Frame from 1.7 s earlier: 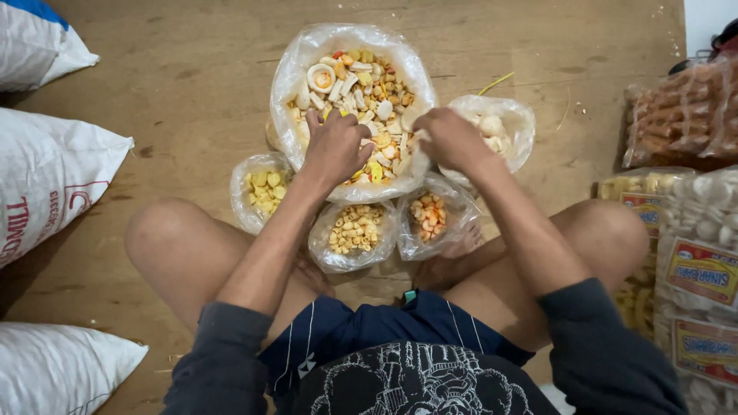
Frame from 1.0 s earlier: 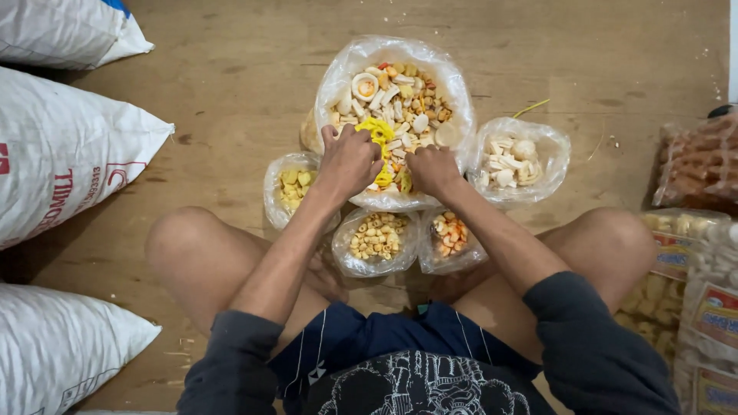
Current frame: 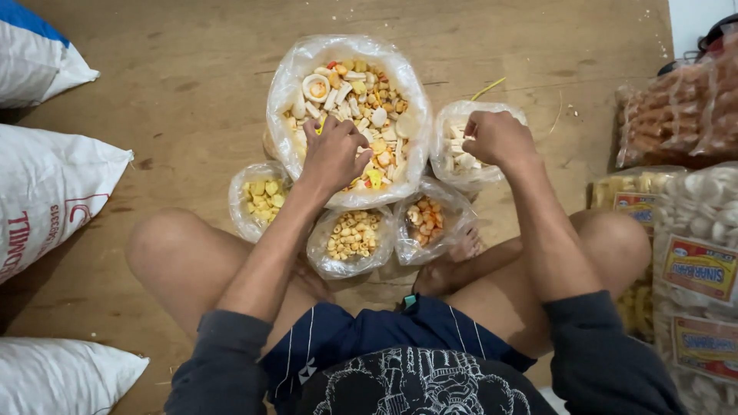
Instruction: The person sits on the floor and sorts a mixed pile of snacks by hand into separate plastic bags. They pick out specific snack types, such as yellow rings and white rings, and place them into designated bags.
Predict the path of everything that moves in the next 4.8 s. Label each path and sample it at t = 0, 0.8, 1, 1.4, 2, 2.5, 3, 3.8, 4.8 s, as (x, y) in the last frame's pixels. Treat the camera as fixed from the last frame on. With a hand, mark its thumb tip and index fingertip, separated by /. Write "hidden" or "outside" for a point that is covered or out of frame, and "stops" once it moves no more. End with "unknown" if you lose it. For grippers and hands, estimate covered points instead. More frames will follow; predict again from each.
round cream cracker: hidden hidden hidden hidden hidden hidden (374, 152) (405, 150) (495, 151)
white stick snack: hidden hidden hidden hidden hidden hidden (361, 132) (460, 143) hidden
left hand: (368, 155)/(363, 152) (343, 158)/(337, 155) (340, 158)/(335, 154) (339, 160)/(334, 156) (341, 164)/(334, 159) (344, 165)/(339, 158) (363, 172)/(357, 165) (393, 168)/(388, 165) (355, 158)/(351, 146)
right hand: (466, 147)/(471, 137) (389, 175)/(393, 171) (392, 175)/(395, 172) (394, 179)/(394, 169) (393, 171)/(388, 170) (377, 169)/(375, 163) (368, 137)/(367, 124) (444, 159)/(436, 131) (404, 156)/(400, 148)

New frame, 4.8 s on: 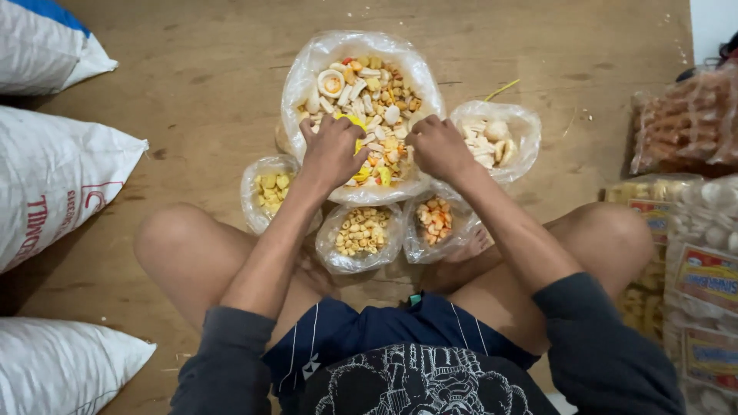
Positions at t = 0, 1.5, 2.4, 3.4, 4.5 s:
left hand: (367, 153)/(362, 141) (373, 171)/(370, 160) (365, 171)/(359, 160) (362, 155)/(359, 151) (352, 162)/(349, 157)
right hand: (414, 154)/(410, 146) (432, 183)/(430, 179) (381, 152)/(381, 147) (427, 141)/(426, 135) (393, 151)/(395, 149)

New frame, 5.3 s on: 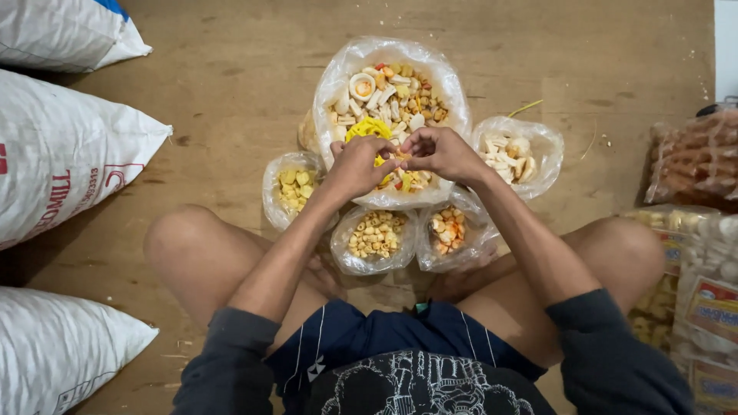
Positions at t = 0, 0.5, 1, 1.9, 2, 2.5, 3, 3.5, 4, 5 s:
yellow noodle-shaped cracker: (368, 130) (368, 130) (368, 130) (368, 134) (368, 136) (366, 137) (366, 134) (353, 75) stops
small orange snack piece: (399, 156) (396, 174) hidden hidden hidden hidden hidden hidden hidden hidden
left hand: (395, 166)/(396, 155) (392, 179)/(390, 175) (374, 168)/(375, 164) (359, 171)/(362, 163) (358, 167)/(362, 161) (355, 166)/(358, 159) (356, 170)/(358, 162) (384, 188)/(376, 184) (382, 238)/(386, 218) (386, 236)/(386, 213)
right hand: (400, 171)/(400, 150) (397, 188)/(395, 169) (410, 191)/(395, 179) (400, 177)/(395, 166) (396, 178)/(390, 171) (392, 165)/(381, 150) (387, 166)/(389, 160) (388, 175)/(389, 186) (401, 171)/(398, 166) (410, 183)/(406, 175)

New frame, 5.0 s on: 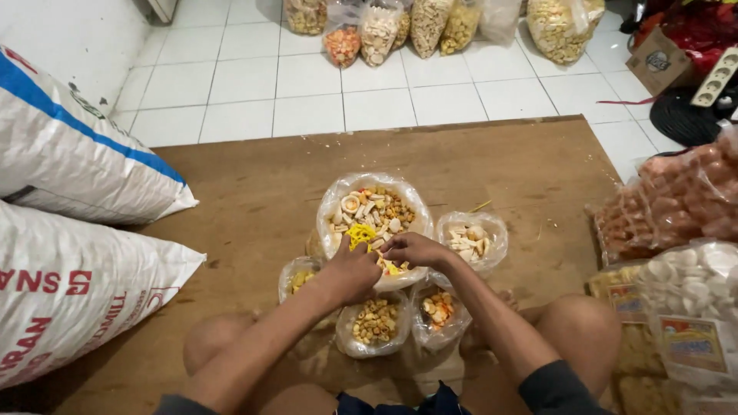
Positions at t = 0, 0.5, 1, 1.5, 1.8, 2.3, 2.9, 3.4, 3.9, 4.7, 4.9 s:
left hand: (372, 296)/(370, 280) (348, 230)/(341, 219) (352, 234)/(352, 230) (357, 246)/(356, 242) (357, 252)/(354, 246) (357, 257)/(352, 246) stops
right hand: (384, 255)/(383, 252) (385, 219)/(383, 208) (385, 194)/(387, 177) (388, 214)/(394, 206) (390, 218)/(396, 211) (394, 225)/(400, 216) (402, 229)/(404, 225) (401, 226)/(402, 222) (398, 224)/(401, 223) (400, 226)/(398, 224) (395, 218)/(393, 214)

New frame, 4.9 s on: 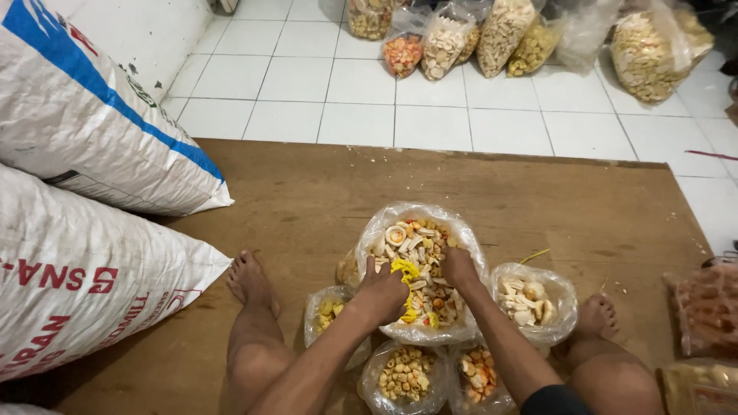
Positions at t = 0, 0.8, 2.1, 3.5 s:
small pale orange snack piece: hidden (443, 275) (437, 272) (426, 368)
left hand: (402, 311)/(397, 297) (442, 294)/(434, 281) (432, 291)/(429, 273) (412, 394)/(412, 383)
right hand: (442, 262)/(440, 255) (439, 275)/(436, 268) (435, 277)/(429, 268) (422, 373)/(422, 371)

